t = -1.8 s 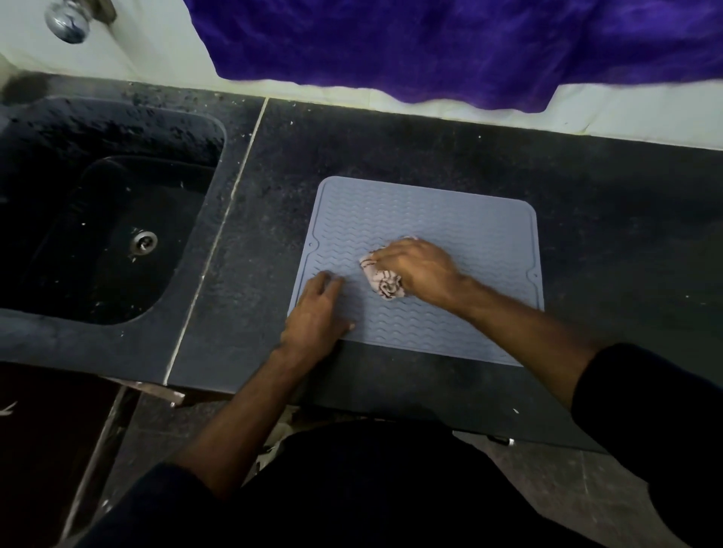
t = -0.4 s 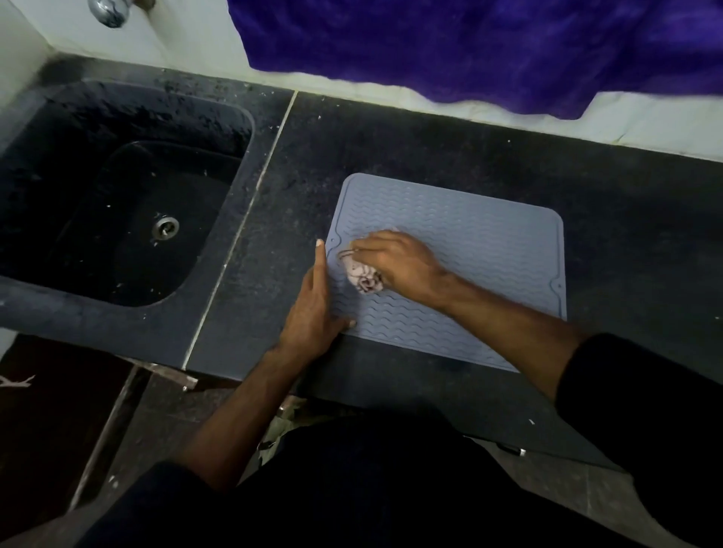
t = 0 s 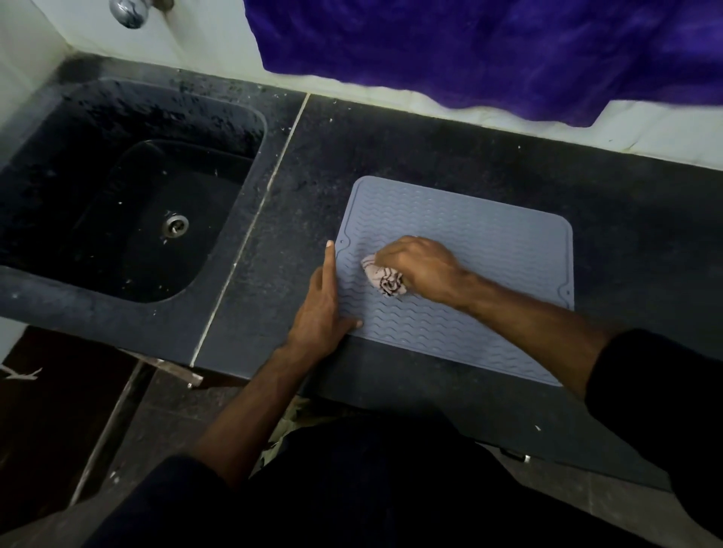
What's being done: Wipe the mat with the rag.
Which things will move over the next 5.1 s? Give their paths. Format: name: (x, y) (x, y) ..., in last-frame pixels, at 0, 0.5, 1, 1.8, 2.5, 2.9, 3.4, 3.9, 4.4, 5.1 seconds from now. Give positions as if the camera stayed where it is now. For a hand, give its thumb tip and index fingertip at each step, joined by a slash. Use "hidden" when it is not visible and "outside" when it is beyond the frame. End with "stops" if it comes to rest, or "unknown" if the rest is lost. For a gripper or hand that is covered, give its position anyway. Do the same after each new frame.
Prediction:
patterned rag: (386, 277) (393, 286) (408, 294) (434, 294) (451, 291) (447, 295) (471, 301) (481, 307) (507, 315) (564, 331)
left hand: (362, 322)/(326, 242) (363, 323)/(325, 241) (363, 322)/(329, 241) (360, 322)/(337, 245) (395, 337)/(389, 281) (395, 335)/(396, 283) (428, 348)/(433, 288) (426, 345)/(437, 281) (426, 345)/(446, 280) (426, 346)/(446, 281)
right hand: (394, 281)/(378, 263) (403, 286)/(382, 268) (421, 297)/(396, 282) (452, 306)/(427, 282) (456, 292)/(441, 269) (456, 298)/(437, 273) (475, 301)/(458, 281) (494, 318)/(472, 295) (517, 328)/(499, 304) (568, 339)/(559, 313)

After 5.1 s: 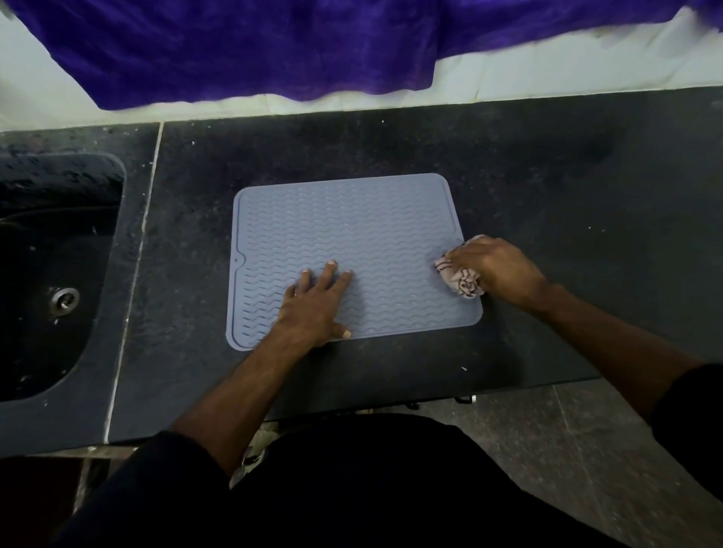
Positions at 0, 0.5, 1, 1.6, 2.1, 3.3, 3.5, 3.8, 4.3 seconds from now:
patterned rag: (461, 275) (434, 286) (430, 291) (444, 289) (397, 293) (350, 294) (323, 300) (326, 295) (315, 297)
left hand: (347, 332)/(346, 265) (347, 332)/(345, 266) (347, 329)/(346, 264) (348, 333)/(344, 264) (345, 332)/(296, 259) (302, 339)/(241, 277) (296, 341)/(232, 278) (291, 340)/(223, 281) (285, 342)/(212, 282)
right hand: (466, 280)/(452, 261) (447, 293)/(429, 272) (447, 297)/(426, 275) (468, 301)/(446, 281) (414, 299)/(386, 279) (373, 297)/(342, 279) (336, 295)/(309, 287) (348, 299)/(321, 283) (339, 301)/(307, 282)

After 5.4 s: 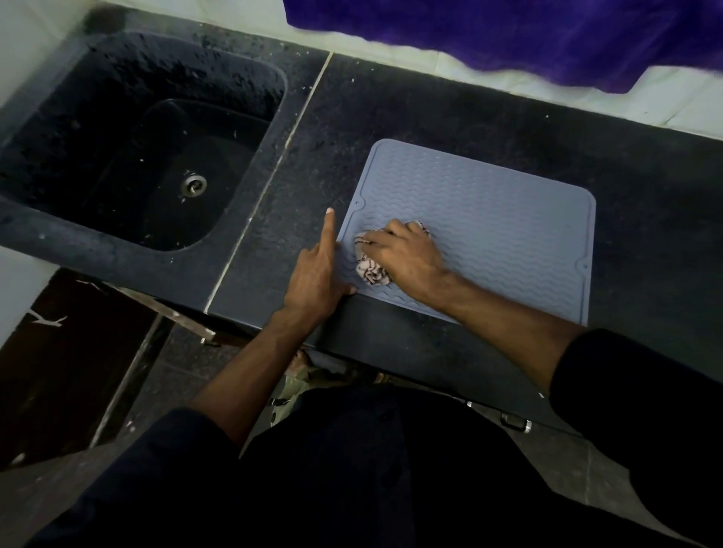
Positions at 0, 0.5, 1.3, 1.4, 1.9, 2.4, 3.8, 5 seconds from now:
patterned rag: (374, 262) (360, 262) (384, 273) (379, 271) (375, 289) (400, 300) (445, 293) (514, 324)
left hand: (357, 286)/(325, 211) (359, 284)/(318, 207) (354, 289)/(320, 213) (341, 281)/(318, 215) (330, 268)/(325, 214) (326, 265)/(335, 211) (388, 293)/(389, 246) (420, 304)/(433, 252)
right hand: (387, 262)/(362, 241) (372, 264)/(345, 241) (406, 273)/(374, 251) (395, 275)/(369, 250) (394, 291)/(370, 274) (416, 313)/(396, 293) (457, 301)/(440, 284) (528, 345)/(512, 320)

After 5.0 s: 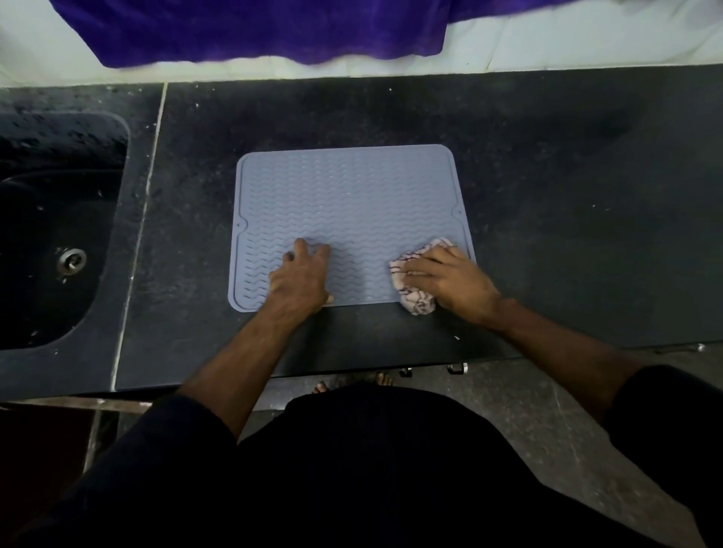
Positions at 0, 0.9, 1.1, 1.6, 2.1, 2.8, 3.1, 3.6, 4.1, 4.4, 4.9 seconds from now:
patterned rag: (415, 285) (456, 283) (456, 255) (443, 157) (434, 168) (438, 195) (449, 225) (464, 289) (447, 259) (461, 291) (459, 286)
left hand: (328, 299)/(324, 246) (331, 298)/(325, 246) (355, 274)/(344, 223) (413, 206)/(417, 138) (410, 214)/(418, 148) (407, 215)/(421, 154) (406, 214)/(421, 153) (410, 208)/(422, 150) (413, 224)/(416, 193) (412, 224)/(416, 192) (369, 240)/(361, 207)
right hand: (433, 299)/(411, 282) (478, 296)/(452, 274) (466, 266)/(453, 240) (447, 149)/(445, 145) (446, 168)/(441, 156) (447, 196)/(442, 183) (453, 231)/(451, 215) (475, 299)/(465, 280) (459, 271)/(449, 251) (480, 317)/(470, 298) (476, 288)/(463, 277)

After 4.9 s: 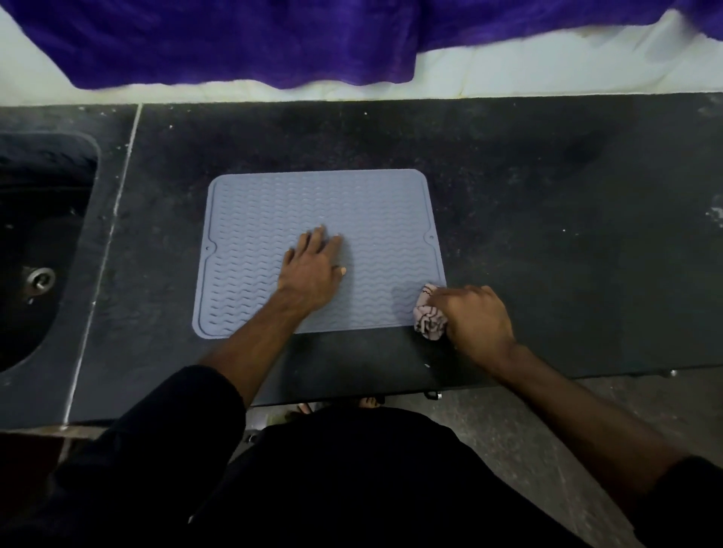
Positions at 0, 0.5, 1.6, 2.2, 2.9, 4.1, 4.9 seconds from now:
patterned rag: (429, 313) (367, 283) (227, 190) (235, 208) (239, 289) (235, 326) (105, 226)
left hand: (341, 264)/(335, 230) (284, 296)/(267, 260) (176, 201)/(180, 145) (193, 191)/(198, 144) (213, 210)/(215, 163) (211, 220)/(202, 176) outside
right hand: (445, 315)/(434, 304) (378, 289)/(361, 271) (214, 190)/(209, 180) (229, 213)/(217, 193) (232, 300)/(222, 279) (231, 346)/(208, 323) (94, 221)/(65, 217)

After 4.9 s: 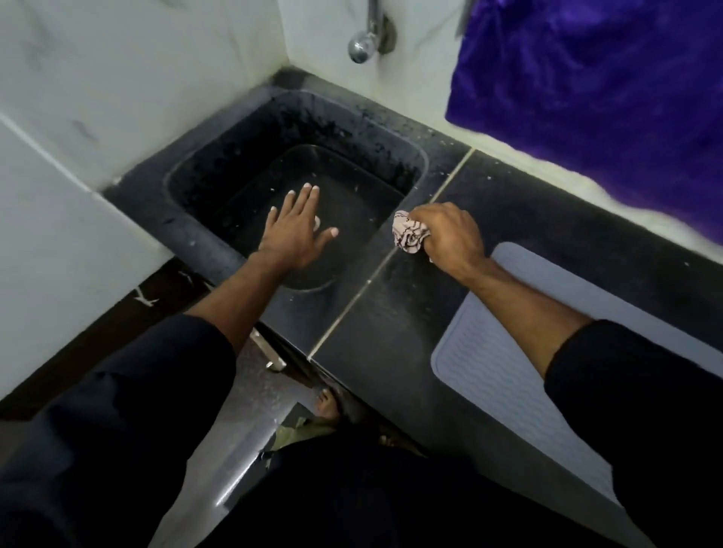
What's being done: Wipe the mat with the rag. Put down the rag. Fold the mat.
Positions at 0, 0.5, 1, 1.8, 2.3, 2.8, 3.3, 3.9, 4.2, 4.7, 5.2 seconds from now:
patterned rag: (409, 232) (335, 150) (310, 114) (293, 86) (300, 86) (300, 86) (300, 86) (300, 86) hidden hidden hidden
left hand: (335, 227)/(313, 186) (260, 155)/(238, 117) (253, 101)/(239, 69) (261, 103)/(248, 70) (258, 110)/(244, 75) (335, 159)/(326, 119) (471, 251)/(468, 201) (536, 326)/(538, 275) (531, 325)/(534, 276) (495, 323)/(500, 288) (490, 320)/(496, 293)
right hand: (430, 235)/(412, 220) (345, 137)/(330, 129) (296, 97)/(302, 95) (283, 87)/(289, 65) (282, 90)/(294, 69) (341, 145)/(356, 121) (485, 239)/(507, 210) (612, 350)/(644, 330) (646, 369)/(684, 354) (689, 412)/outside (719, 434)/outside

